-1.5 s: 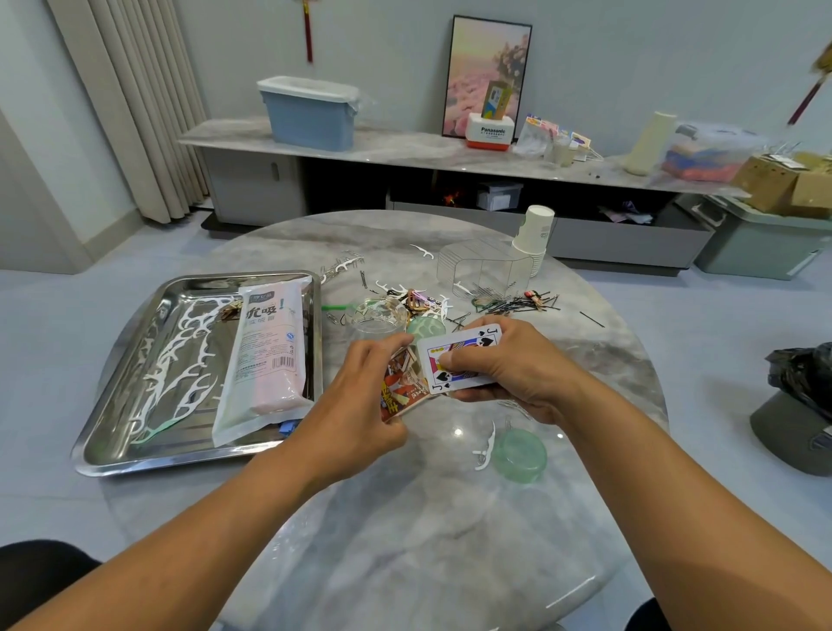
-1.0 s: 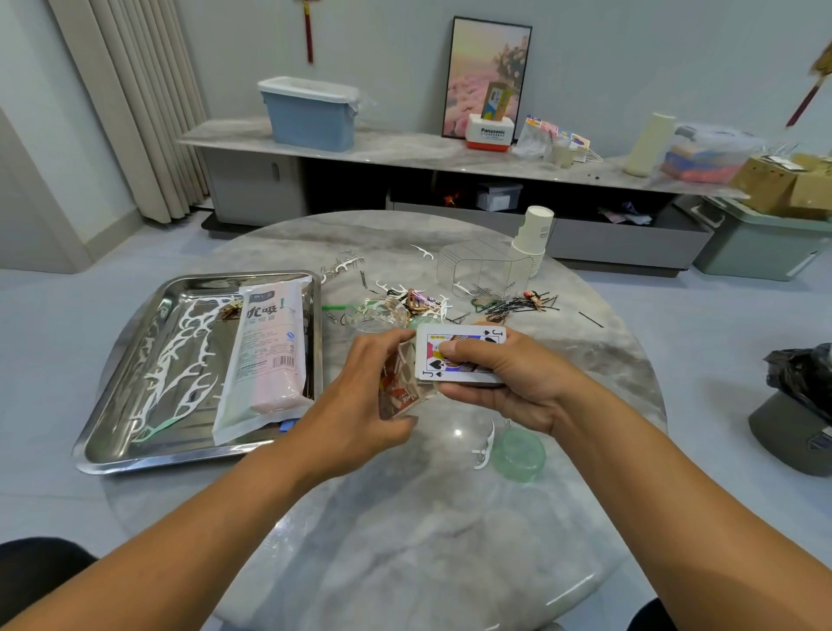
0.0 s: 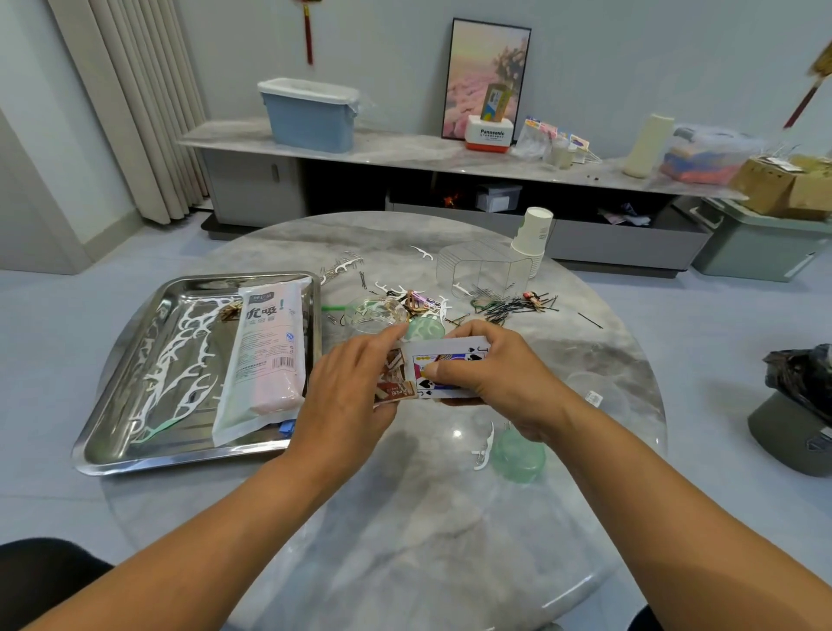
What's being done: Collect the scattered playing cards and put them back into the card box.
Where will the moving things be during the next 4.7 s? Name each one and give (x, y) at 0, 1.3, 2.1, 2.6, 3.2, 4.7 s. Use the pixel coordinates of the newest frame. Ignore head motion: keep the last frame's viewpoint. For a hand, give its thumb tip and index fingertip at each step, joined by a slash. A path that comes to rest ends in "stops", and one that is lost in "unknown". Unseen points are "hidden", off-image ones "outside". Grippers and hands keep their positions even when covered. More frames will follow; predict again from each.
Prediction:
deck of playing cards: (445, 367) (403, 397) hidden hidden hidden hidden
colorful card box: (390, 376) (409, 415) (422, 417) (418, 420) (414, 410) (409, 410)
left hand: (392, 400)/(399, 322) (444, 432)/(412, 396) (402, 378)/(431, 385) (407, 380)/(421, 371) (440, 440)/(416, 365) (435, 434)/(421, 368)
right hand: (424, 372)/(445, 350) (402, 373)/(391, 377) (439, 365)/(411, 386) (434, 388)/(428, 358) (424, 388)/(414, 368) (420, 406)/(410, 380)

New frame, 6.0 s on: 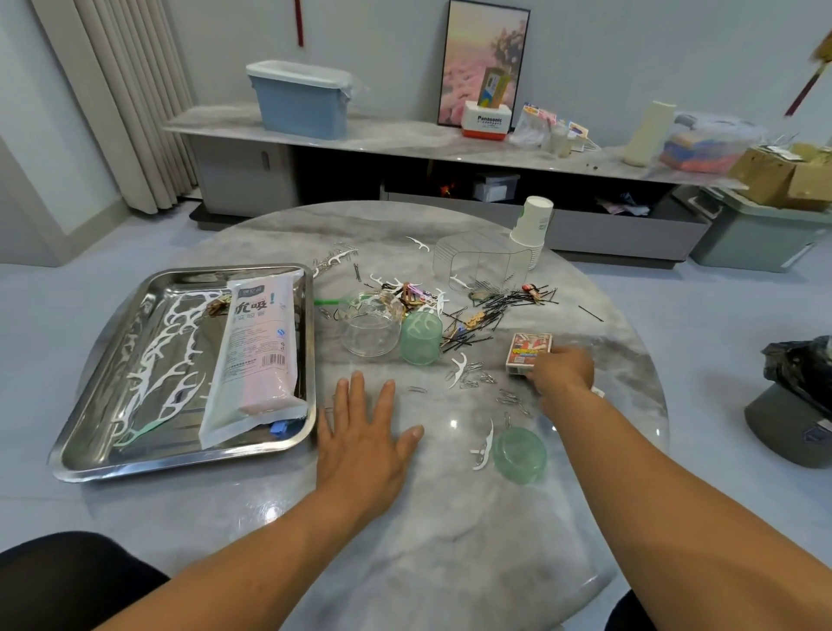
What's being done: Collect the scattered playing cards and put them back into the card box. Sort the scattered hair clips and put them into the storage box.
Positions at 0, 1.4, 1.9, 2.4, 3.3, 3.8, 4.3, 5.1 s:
colorful card box: (528, 353) (546, 340) stops
translucent green cup: (421, 337) (421, 337) (421, 337) (421, 337) (510, 305) (538, 320) (564, 314) (570, 312)
round clear container: (369, 327) (369, 327) (369, 327) (369, 327) (371, 311) (499, 352) (530, 364) (527, 374)
left hand: (413, 421)/(386, 375) (430, 398)/(407, 360) (415, 385)/(392, 352) (399, 373)/(372, 343) (393, 327)/(367, 280) (519, 384)/(501, 319) (551, 392)/(519, 310) (472, 264)/(456, 206)
right hand: (543, 368)/(533, 353) (529, 388)/(527, 368) (469, 401)/(487, 373) (418, 385)/(415, 367) (500, 294)/(513, 279) (532, 345)/(541, 292) (547, 309)/(566, 295) (558, 276)/(553, 272)

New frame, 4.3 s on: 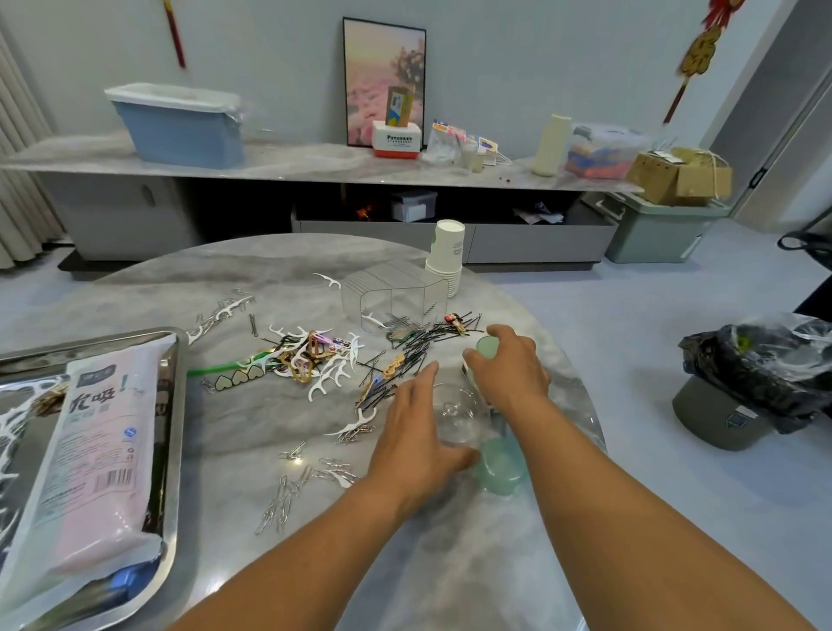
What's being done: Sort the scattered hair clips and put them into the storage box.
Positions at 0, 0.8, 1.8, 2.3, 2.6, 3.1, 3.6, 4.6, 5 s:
clear rectangular storage box: (393, 298) (393, 298) (340, 239) (329, 240) (314, 237) (285, 231) (243, 222) (197, 242) (197, 242)
bunch of black bobby pins: (413, 349) (413, 349) (403, 370) (406, 369) (387, 393) (375, 408) (352, 348) stops
left hand: (480, 451)/(434, 357) (382, 304)/(356, 240) (303, 237)/(307, 256) (293, 238)/(297, 256) (278, 238)/(289, 258) (247, 232)/(263, 251) (212, 232)/(231, 242) (202, 289)/(173, 297) (248, 296)/(222, 287)
right hand: (468, 348)/(487, 327) (477, 306)/(472, 302) (395, 326)/(401, 332) (434, 314)/(482, 326) (375, 295)/(391, 312) (336, 303)/(351, 311) (331, 277)/(345, 267) (264, 287)/(266, 273) (270, 290)/(262, 278)

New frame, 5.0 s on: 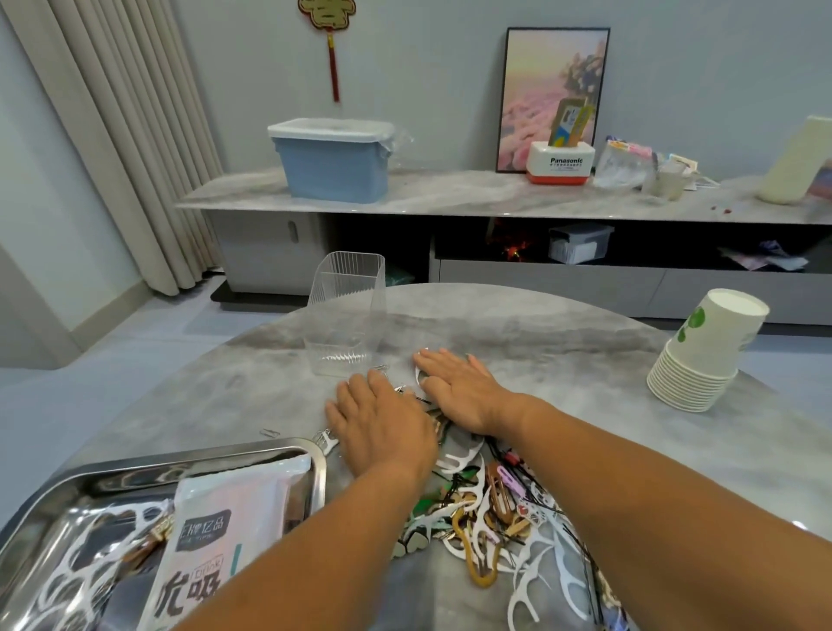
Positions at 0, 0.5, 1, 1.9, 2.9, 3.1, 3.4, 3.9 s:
bunch of colorful hair clips: (487, 510) (481, 509) (494, 526) outside outside stops
bunch of black bobby pins: (533, 481) (533, 481) (565, 535) outside outside stops
green straw: hidden hidden hidden (364, 597) outside outside stops
left hand: (402, 387)/(368, 367) (425, 386)/(416, 357) (429, 433)/(408, 399) (503, 592)/(515, 536) (422, 590)/(410, 500) (338, 508)/(321, 426) (336, 404)/(301, 370) (254, 437)/(252, 411)
right hand: (426, 375)/(413, 351) (440, 377)/(416, 363) (550, 424)/(523, 415) (526, 585)/(500, 527) (569, 626)/(543, 549) (501, 511)/(517, 447) (455, 445)/(471, 404) (392, 470)/(399, 515)

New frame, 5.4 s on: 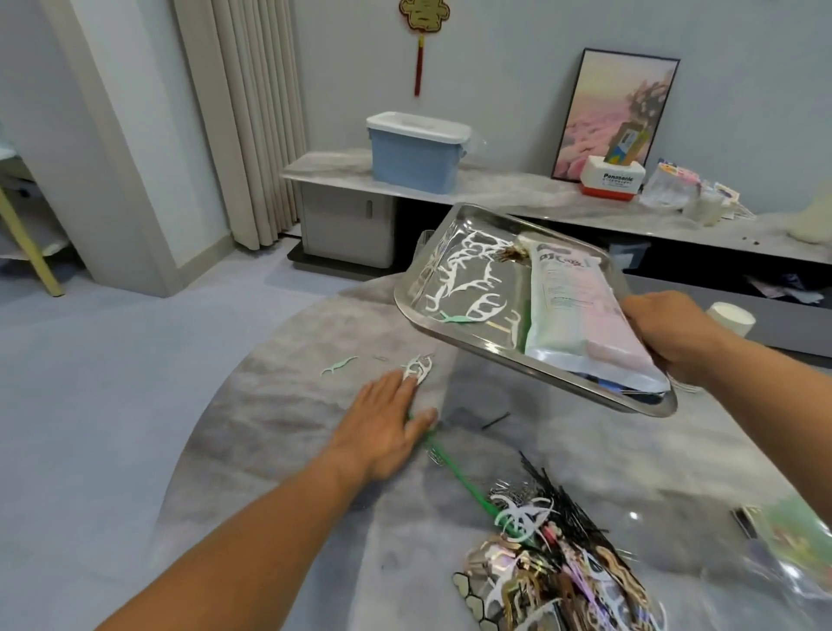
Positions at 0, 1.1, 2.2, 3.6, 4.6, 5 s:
stainless steel tray: (526, 306) (569, 296) (537, 343) (342, 407) (336, 428) (336, 428)
plastic bag of straws: (582, 316) (623, 313) (599, 357) (390, 412) (385, 439) (385, 439)
bunch of colorful hair clips: (553, 579) (553, 579) (553, 579) (547, 621) (579, 613) (567, 630)
bunch of black bobby pins: (572, 514) (572, 514) (572, 514) hidden (615, 565) hidden
green straw: (468, 484) (468, 484) (468, 484) hidden outside outside
left hand: (432, 408)/(415, 372) (533, 424)/(540, 399) (483, 440)/(487, 405) (534, 532)/(518, 469) (537, 513)/(526, 456) (550, 554)/(546, 490)
right hand: (613, 308)/(609, 325) (657, 312)/(651, 329) (636, 358)/(634, 373) (450, 392)/(446, 409) (582, 461)/(563, 451) (577, 532)/(550, 500)

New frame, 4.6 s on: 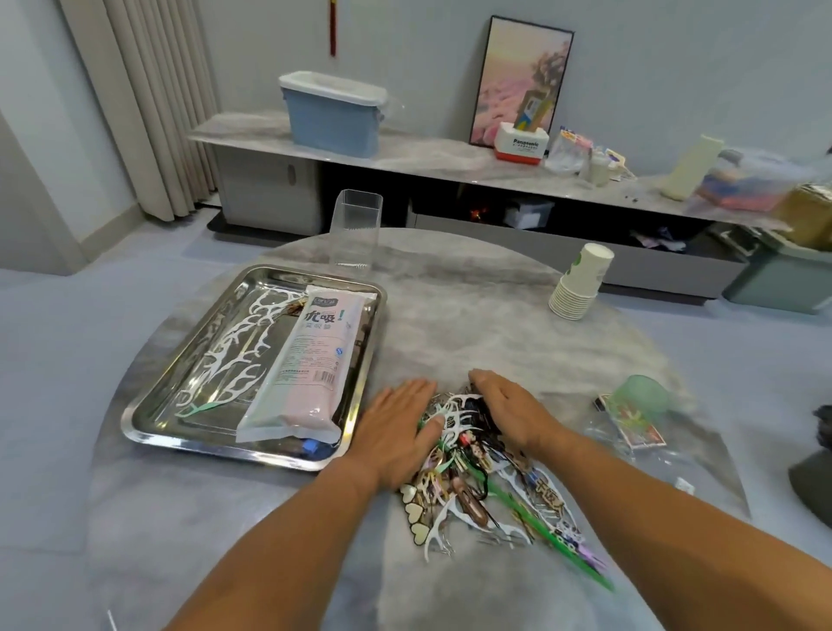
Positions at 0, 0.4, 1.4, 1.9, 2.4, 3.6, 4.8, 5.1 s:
stainless steel tray: (263, 363) (263, 363) (277, 367) (282, 392) stops
plastic bag of straws: (309, 368) (309, 368) (314, 362) (307, 385) (321, 367) (406, 354) (362, 375) (344, 371)
bunch of colorful hair clips: (474, 481) (462, 489) (467, 547) stops
green straw: (539, 527) (506, 510) (425, 468) stops
left hand: (442, 413)/(435, 375) (450, 439)/(449, 397) (360, 441)/(359, 427) (383, 470)/(368, 459) (340, 426)/(278, 368) (333, 426)/(348, 343) (360, 381)/(296, 341) (412, 442)/(404, 419)
right hand: (478, 372)/(467, 370) (471, 421)/(454, 405) (461, 430)/(452, 423) (435, 444)/(423, 427) (417, 436)/(406, 421) (490, 333)/(478, 349) (414, 410)/(406, 414) (410, 415)/(407, 423)

